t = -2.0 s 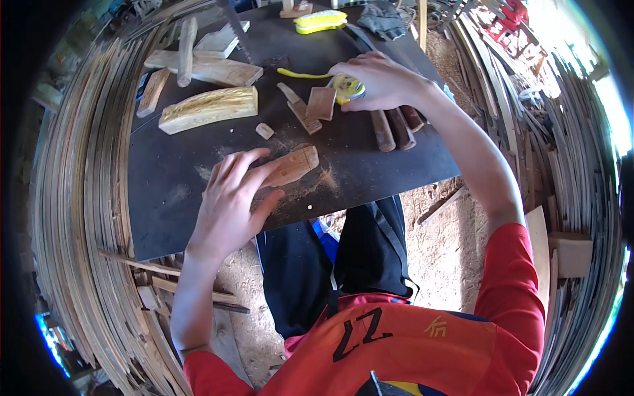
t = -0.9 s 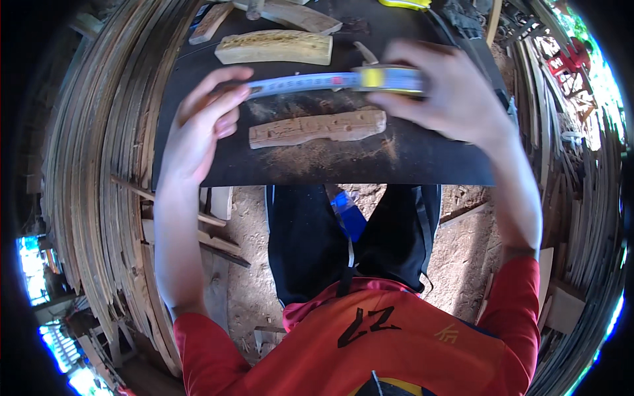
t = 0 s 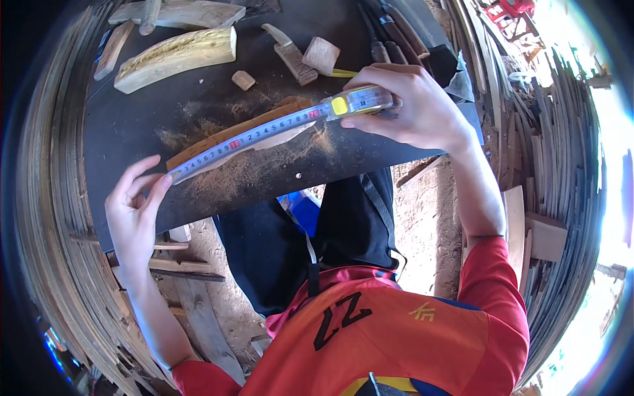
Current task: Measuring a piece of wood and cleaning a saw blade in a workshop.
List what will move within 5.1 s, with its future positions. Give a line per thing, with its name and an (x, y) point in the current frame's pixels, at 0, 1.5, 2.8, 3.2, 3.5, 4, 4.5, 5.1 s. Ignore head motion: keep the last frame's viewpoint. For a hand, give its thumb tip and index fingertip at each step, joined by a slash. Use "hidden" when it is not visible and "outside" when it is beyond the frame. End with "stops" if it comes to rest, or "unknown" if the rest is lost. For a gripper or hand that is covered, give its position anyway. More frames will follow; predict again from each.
yellow and clear tape measure: (361, 102) (357, 120) (172, 112) (174, 120) (172, 126) (167, 139) (165, 150) (162, 157)
left hand: (165, 176)/(159, 160) (176, 178)/(168, 168) (180, 189)/(176, 187) (187, 187)/(183, 185) (193, 185)/(186, 184) (194, 185)/(184, 183) (192, 183)/(182, 183) (187, 185)/(178, 186)
right hand: (350, 125)/(353, 89) (342, 137)/(361, 95) (187, 123)/(162, 110) (187, 133)/(165, 115) (190, 131)/(147, 124) (183, 149)/(143, 143) (184, 160)/(140, 149) (182, 168)/(138, 155)

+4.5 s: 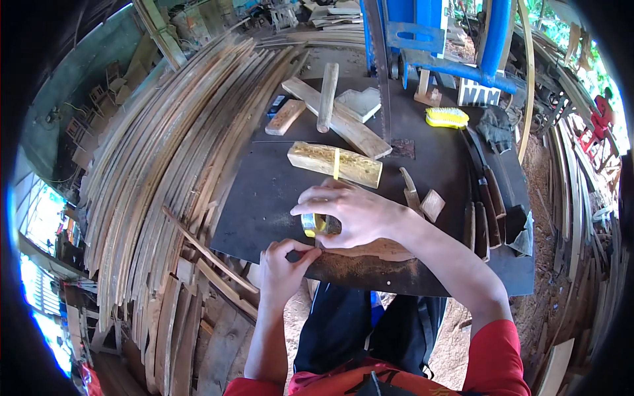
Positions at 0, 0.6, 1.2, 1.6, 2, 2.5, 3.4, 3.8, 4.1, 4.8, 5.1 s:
yellow and clear tape measure: (313, 224) (308, 226) (306, 225) (307, 223) (331, 197) (337, 205) (332, 207) (330, 209) (329, 210) (329, 210) (335, 200)
left hand: (316, 253)/(308, 249) (310, 252)/(301, 249) (305, 250)/(298, 248) (308, 249)/(300, 248) (314, 245)/(310, 242) (317, 241)/(313, 236) (316, 241)/(314, 236) (317, 241)/(314, 235) (317, 241)/(314, 235) (315, 242)/(313, 236) (299, 230)/(294, 233)
right hand: (323, 237)/(298, 213) (317, 241)/(294, 215) (313, 241)/(290, 215) (319, 239)/(295, 209) (335, 213)/(319, 188) (337, 226)/(329, 196) (333, 224)/(323, 198) (332, 223)/(318, 198) (331, 222)/(316, 197) (329, 224)/(314, 199) (336, 219)/(327, 191)

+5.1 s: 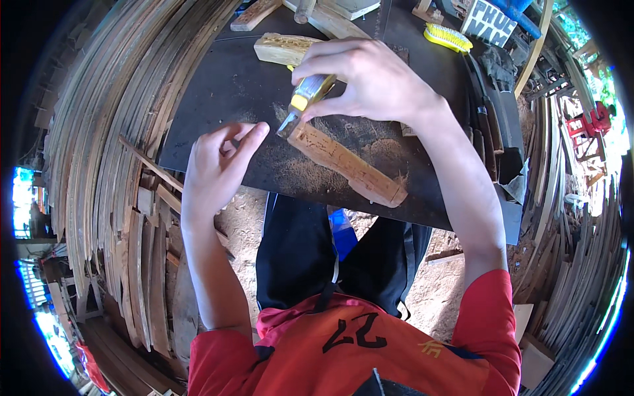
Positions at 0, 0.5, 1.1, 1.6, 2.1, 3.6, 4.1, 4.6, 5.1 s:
yellow and clear tape measure: (311, 91) (314, 85) (307, 100) (586, 243) (435, 214) (427, 194) (428, 189) (431, 187) (437, 187)
left hand: (262, 129)/(255, 136) (307, 138)/(284, 107) (278, 115)/(282, 95) (223, 117)/(228, 105) (254, 125)/(253, 118) (268, 156)/(267, 147) (264, 155)/(264, 145) (269, 155)/(267, 145) (271, 154)/(270, 143)
right hand: (311, 115)/(302, 80) (308, 104)/(309, 73) (301, 117)/(309, 84) (578, 243)/(593, 213) (409, 219)/(436, 200) (405, 201)/(434, 172) (407, 197)/(434, 166) (411, 194)/(441, 165) (416, 193)/(444, 165)

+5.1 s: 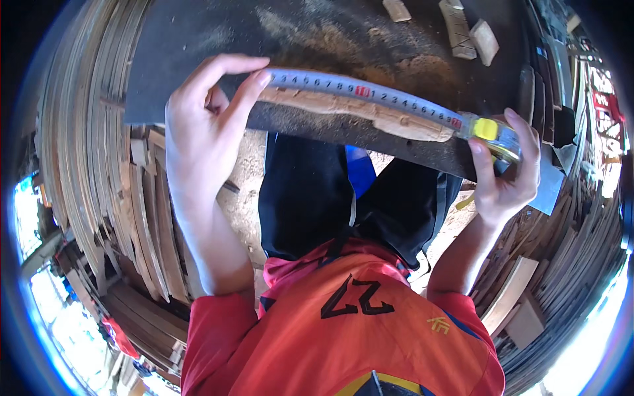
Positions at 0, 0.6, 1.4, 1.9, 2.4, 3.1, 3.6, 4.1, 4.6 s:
yellow and clear tape measure: (495, 137) (496, 128) (490, 138) (486, 142) (480, 135) (483, 137) (482, 137) (572, 127) hidden
notched brown wood piece with markings: (355, 108) (355, 108) (355, 108) (355, 108) (368, 62) (408, 70) (418, 50) outside outside
left hand: (260, 77)/(258, 62) (259, 71)/(257, 55) (242, 72)/(236, 44) (263, 82)/(251, 51) (271, 40)/(256, 13) (293, 16)/outside outside unknown
right hand: (467, 137)/(508, 111) (473, 129)/(511, 104) (468, 140)/(504, 116) (464, 143)/(498, 125) (458, 141)/(496, 123) (458, 141)/(501, 120) (459, 141)/(501, 124) (549, 136)/(590, 108) unknown

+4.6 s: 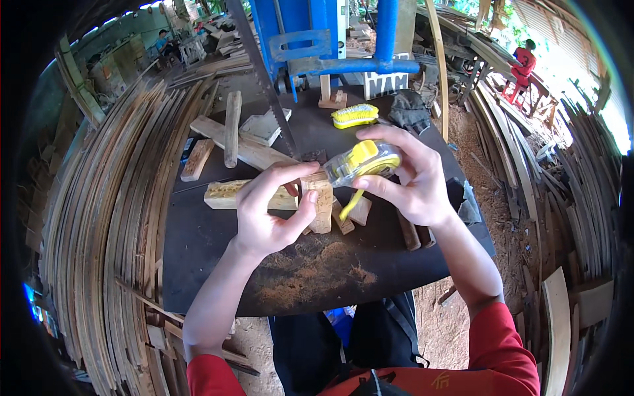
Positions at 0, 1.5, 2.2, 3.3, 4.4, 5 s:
yellow and clear tape measure: (363, 163) (340, 199) (346, 211) (342, 224) stops
notched brown wood piece with markings: (318, 203) (281, 199) (278, 203) (247, 204) stops
left hand: (311, 191)/(311, 166) (253, 187)/(250, 162) (220, 174)/(214, 160) (178, 174)/(176, 165) (173, 173)/(172, 165) (180, 173)/(178, 165)
right hand: (359, 183)/(360, 133) (335, 214)/(327, 183) (340, 221)/(332, 195) (335, 238)/(334, 207) stops

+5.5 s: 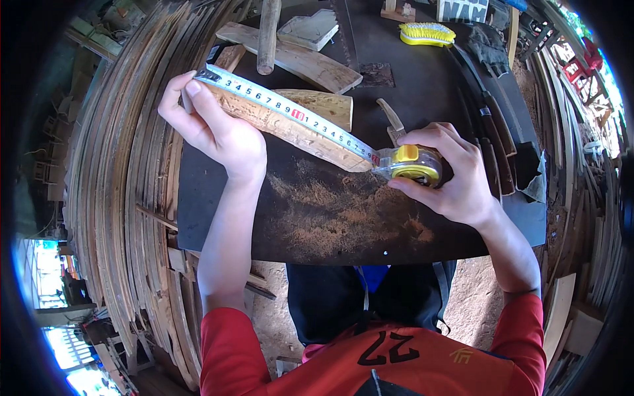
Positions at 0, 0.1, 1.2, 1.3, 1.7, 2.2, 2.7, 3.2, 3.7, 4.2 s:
yellow and clear tape measure: (410, 165) (410, 165) (409, 164) (409, 164) (408, 164) (410, 165) (439, 128) (450, 161) (455, 193) (402, 188)
notched brown wood piece with markings: (288, 129) (288, 128) (283, 129) (285, 128) (285, 127) (290, 128) (290, 117) (379, 161) (383, 185) (343, 193)
left hand: (191, 87)/(192, 78) (190, 87)/(192, 78) (185, 91)/(185, 79) (185, 91)/(186, 78) (187, 88)/(190, 77) (192, 84)/(193, 72) (220, 70)/(208, 52) (354, 182)/(365, 113) (387, 260)/(390, 156) (388, 231)/(358, 150)
right hand: (399, 183)/(407, 142) (400, 183)/(407, 142) (396, 181)/(405, 143) (396, 181)/(405, 143) (396, 180)/(405, 142) (396, 181)/(405, 143) (424, 140)/(437, 103) (427, 193)/(490, 138) (426, 231)/(508, 169) (383, 215)/(435, 173)

